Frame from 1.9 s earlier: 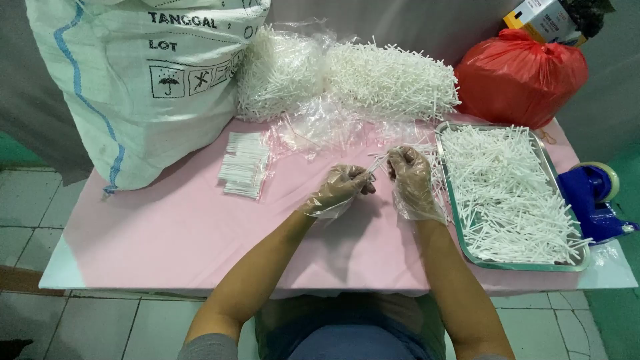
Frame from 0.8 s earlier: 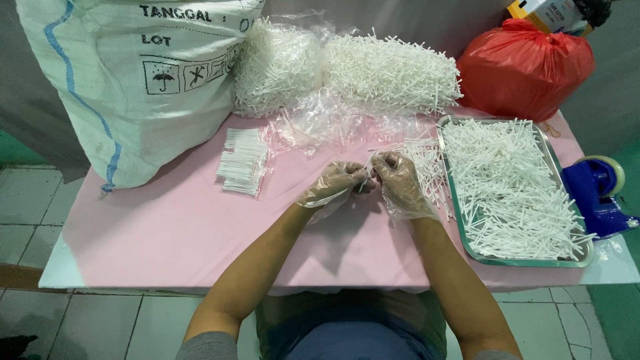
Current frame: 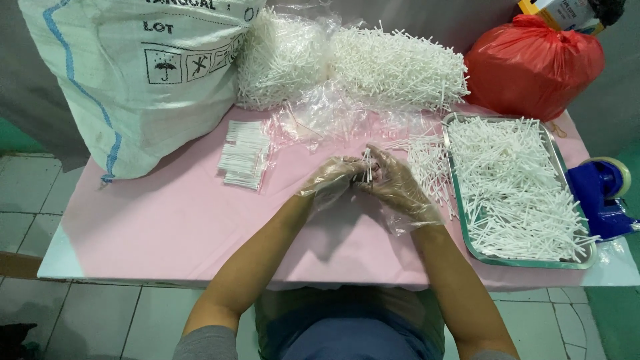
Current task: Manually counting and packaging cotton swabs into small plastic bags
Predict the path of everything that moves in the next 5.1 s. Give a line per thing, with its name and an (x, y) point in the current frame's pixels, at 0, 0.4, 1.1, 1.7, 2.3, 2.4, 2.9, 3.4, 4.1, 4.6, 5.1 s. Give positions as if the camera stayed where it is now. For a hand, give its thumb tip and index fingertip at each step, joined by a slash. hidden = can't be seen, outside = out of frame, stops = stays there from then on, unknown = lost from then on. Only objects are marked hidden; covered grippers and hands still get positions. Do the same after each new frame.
small bunch of white cotton swabs: (369, 165) (361, 169) (353, 181) (359, 179) (353, 175) (354, 175) (354, 174) stops
left hand: (370, 174)/(367, 176) (366, 176)/(363, 182) (353, 177)/(346, 181) (361, 196)/(355, 186) (355, 174)/(342, 175) (355, 172)/(343, 174) (354, 169)/(346, 172) (343, 160)/(338, 161) (335, 154)/(335, 160) (358, 180)/(355, 184) (359, 172)/(351, 176)
right hand: (356, 187)/(369, 143) (351, 186)/(362, 161) (371, 181)/(373, 184) (377, 169)/(381, 180) (364, 184)/(366, 187) (364, 184)/(364, 184) (379, 174)/(381, 169) (404, 159)/(404, 156) (390, 172)/(398, 173) (388, 177)/(393, 180) (379, 175)/(378, 181)

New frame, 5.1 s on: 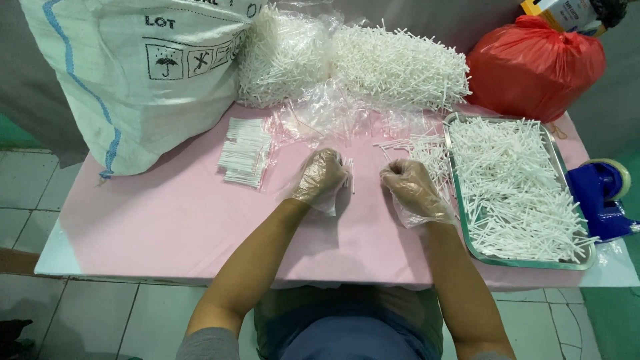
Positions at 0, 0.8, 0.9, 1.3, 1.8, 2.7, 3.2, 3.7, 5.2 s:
small bunch of white cotton swabs: hidden hidden hidden hidden hidden hidden hidden (379, 155) (351, 147)
left hand: (359, 172)/(351, 175) (344, 169)/(335, 166) (344, 173)/(336, 168) (351, 183)/(340, 171) (339, 159)/(325, 144) (334, 163)/(333, 161) (334, 165)/(331, 158) (360, 159)/(358, 153) (356, 149)/(356, 155)
right hand: (380, 175)/(380, 181) (370, 182)/(367, 184) (369, 182)/(365, 183) (369, 182)/(364, 180) (400, 181)/(402, 166) (387, 170)/(398, 161) (378, 166)/(384, 159) (377, 164)/(378, 163) (379, 155)/(382, 154)

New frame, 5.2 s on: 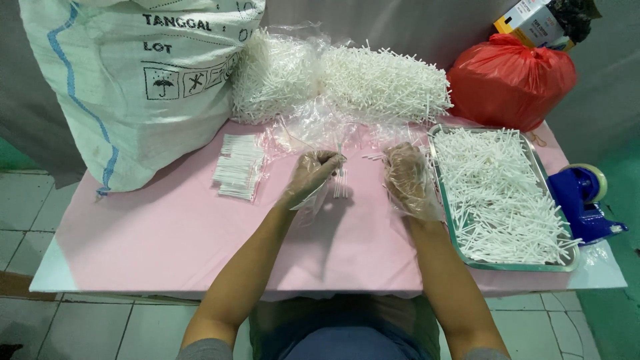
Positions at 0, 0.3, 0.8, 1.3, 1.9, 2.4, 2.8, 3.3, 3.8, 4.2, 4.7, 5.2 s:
small bunch of white cotton swabs: (340, 155) (341, 154) (341, 155) (342, 155) (353, 161) (342, 152) (352, 176) (355, 173) (350, 161) (350, 157) (359, 165) hidden
left hand: (345, 156)/(345, 162) (344, 157)/(345, 163) (344, 156)/(345, 161) (344, 155)/(346, 158) (352, 162)/(354, 164) (340, 155)/(343, 157) (348, 173)/(350, 178) (352, 184)/(353, 189) (348, 166)/(351, 168) (350, 162)/(355, 166) (358, 171)/(363, 174) (345, 180)/(341, 183)
right hand: (368, 162)/(371, 161) (366, 151)/(368, 150) (376, 148)/(378, 146) (381, 146)/(383, 143) (354, 170)/(356, 166) (357, 179)/(355, 179) (361, 174)/(359, 170) (380, 164)/(381, 158) (369, 161)/(372, 157) (361, 163)/(363, 162) (360, 165)/(361, 165) (356, 184)/(355, 184)

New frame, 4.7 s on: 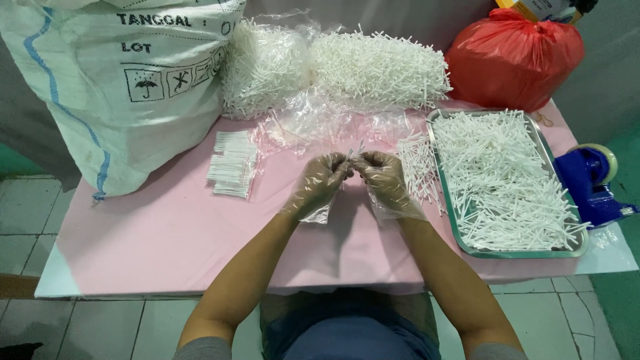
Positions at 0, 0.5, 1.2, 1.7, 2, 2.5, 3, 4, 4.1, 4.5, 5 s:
bundle of white cotton swabs: hidden hidden hidden hidden hidden (355, 160) (346, 159) (355, 170) (357, 171) (360, 173) (352, 165)
left hand: (349, 164)/(354, 167) (340, 173)/(337, 175) (344, 174)/(337, 177) (336, 165)/(331, 167) (338, 169)/(334, 170) (355, 165)/(357, 166) (352, 156)/(351, 157) (367, 175)/(369, 178) (366, 176)/(367, 180) (364, 183)/(361, 186) (357, 171)/(359, 172)
right hand: (352, 157)/(355, 157) (350, 177)/(350, 177) (348, 181)/(346, 183) (383, 169)/(382, 167) (373, 174)/(373, 171) (354, 163)/(356, 162) (353, 170)/(351, 171) (358, 165)/(358, 159) (357, 165)/(357, 161) (366, 156)/(364, 156) (392, 169)/(394, 167)

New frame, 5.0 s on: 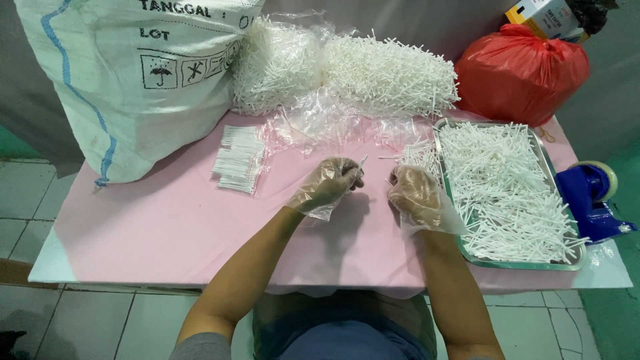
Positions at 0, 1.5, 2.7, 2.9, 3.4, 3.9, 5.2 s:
right hand: (398, 174)/(400, 172) (407, 206)/(408, 204) (389, 169)/(390, 165) (382, 171)/(382, 167) (373, 167)/(375, 160) (378, 165)/(385, 144) (355, 165)/(354, 164)

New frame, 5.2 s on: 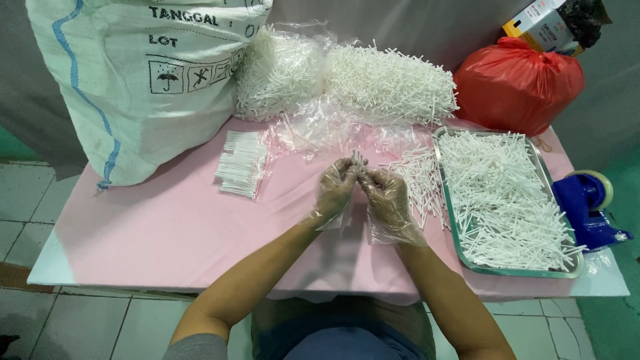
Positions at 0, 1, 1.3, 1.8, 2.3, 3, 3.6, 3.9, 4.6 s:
left hand: (356, 173)/(358, 174) (371, 174)/(371, 172) (361, 166)/(361, 167) (357, 166)/(363, 165) (355, 165)/(360, 165) (354, 173)/(354, 173) (362, 166)/(365, 164) stops
right hand: (355, 171)/(354, 169) (359, 180)/(360, 186) (383, 174)/(383, 174) (384, 180)/(384, 181) (378, 167)/(379, 168) (357, 172)/(356, 172) (391, 161)/(391, 159) (390, 168)/(391, 166) (375, 168)/(377, 162)

